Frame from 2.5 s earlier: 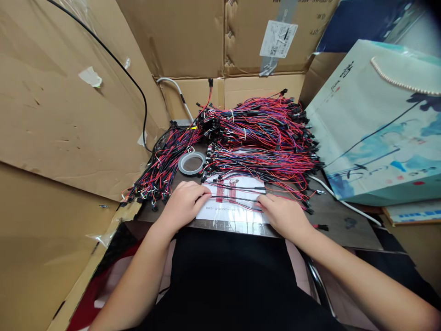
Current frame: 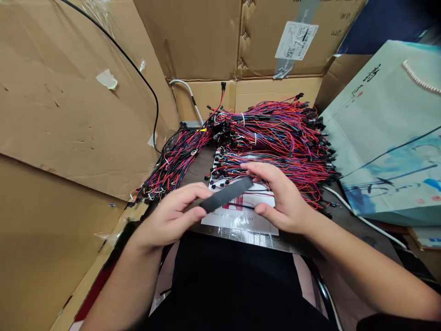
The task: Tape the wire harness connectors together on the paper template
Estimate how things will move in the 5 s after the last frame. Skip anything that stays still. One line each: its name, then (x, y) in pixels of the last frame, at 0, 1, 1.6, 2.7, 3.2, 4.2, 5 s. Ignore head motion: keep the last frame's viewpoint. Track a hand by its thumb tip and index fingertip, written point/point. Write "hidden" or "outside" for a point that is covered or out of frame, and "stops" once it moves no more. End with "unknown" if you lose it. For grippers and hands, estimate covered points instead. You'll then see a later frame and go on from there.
black tape roll: (226, 195) (260, 192) (266, 193) (223, 186) (223, 188) (219, 187) (215, 186)
left hand: (206, 211)/(214, 206) (241, 189)/(246, 189) (252, 200)/(253, 193) (231, 197)/(232, 186) (229, 195)/(235, 193) stops
right hand: (256, 207)/(246, 174) (265, 199)/(264, 189) (280, 196)/(269, 179) (239, 202)/(249, 209) (245, 197)/(253, 205) (240, 196)/(249, 199) (239, 195)/(247, 197)

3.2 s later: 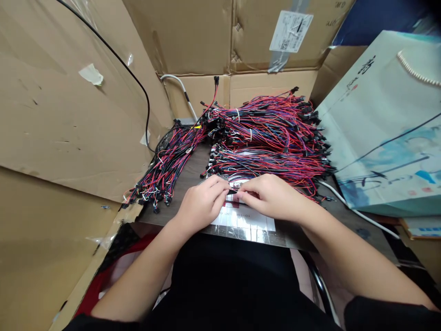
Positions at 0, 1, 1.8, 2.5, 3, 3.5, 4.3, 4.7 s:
black tape roll: (219, 186) (214, 185) (211, 184) (209, 185) (214, 187) (213, 186) stops
right hand: (241, 194)/(249, 203) (236, 194)/(245, 196) (235, 193)/(244, 194) (228, 194)/(237, 194) (242, 187)/(235, 200) (228, 195)/(236, 202) (227, 196)/(238, 200) (229, 193)/(241, 198)

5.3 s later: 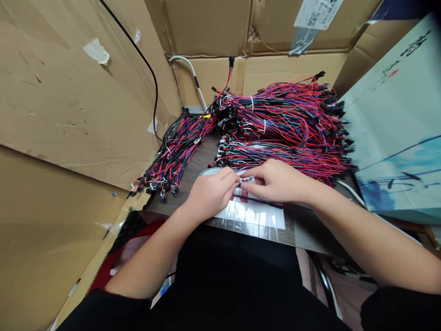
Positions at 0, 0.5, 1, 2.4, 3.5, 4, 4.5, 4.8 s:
black tape roll: (216, 176) (217, 175) (216, 175) (192, 149) (195, 158) stops
red, blue and black wire harness: (267, 203) (267, 203) (267, 203) (267, 203) (281, 201) (288, 206) (297, 205) (288, 208)
small piece of black tape: hidden hidden hidden (251, 184) (321, 199) (345, 200) (375, 202) (343, 208)
left hand: (236, 183)/(237, 183) (236, 184)/(237, 181) (233, 181)/(235, 180) (210, 169)/(209, 155) (255, 203)/(252, 189) (249, 201)/(247, 193) (239, 200)/(238, 200) (230, 191)/(228, 193)
right hand: (242, 186)/(246, 187) (244, 187)/(251, 188) (240, 182)/(247, 186) (254, 191)/(240, 192) (327, 211)/(319, 195) (330, 219)/(320, 203) (351, 209)/(358, 191) (330, 220)/(331, 197)

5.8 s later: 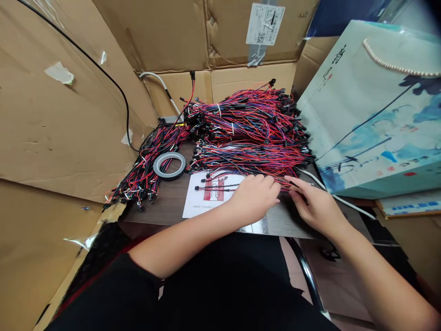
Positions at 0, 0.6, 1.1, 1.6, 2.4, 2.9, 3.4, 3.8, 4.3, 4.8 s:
red, blue and black wire harness: (283, 190) (314, 165) (272, 187) (239, 201) (253, 198) (251, 193) (252, 192) (247, 205) (250, 197) (251, 196)
small piece of black tape: (294, 187) (305, 174) (319, 158) (273, 191) (299, 190) hidden hidden hidden hidden hidden
left hand: (278, 199)/(273, 190) (428, 97)/(418, 141) (292, 171)/(284, 183) (259, 202)/(253, 206) (218, 199)/(214, 205) (213, 197)/(212, 201) (215, 196)/(211, 201) (215, 198)/(210, 204) (214, 199)/(212, 203) (214, 197)/(216, 197)

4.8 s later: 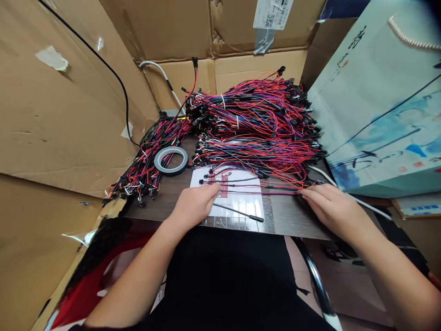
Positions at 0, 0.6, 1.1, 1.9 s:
red, blue and black wire harness: (256, 193) (236, 193) (233, 193) (244, 192)
right hand: (307, 201)/(298, 193) (228, 190)/(221, 183) (228, 189)/(220, 183) (278, 194)/(264, 184)

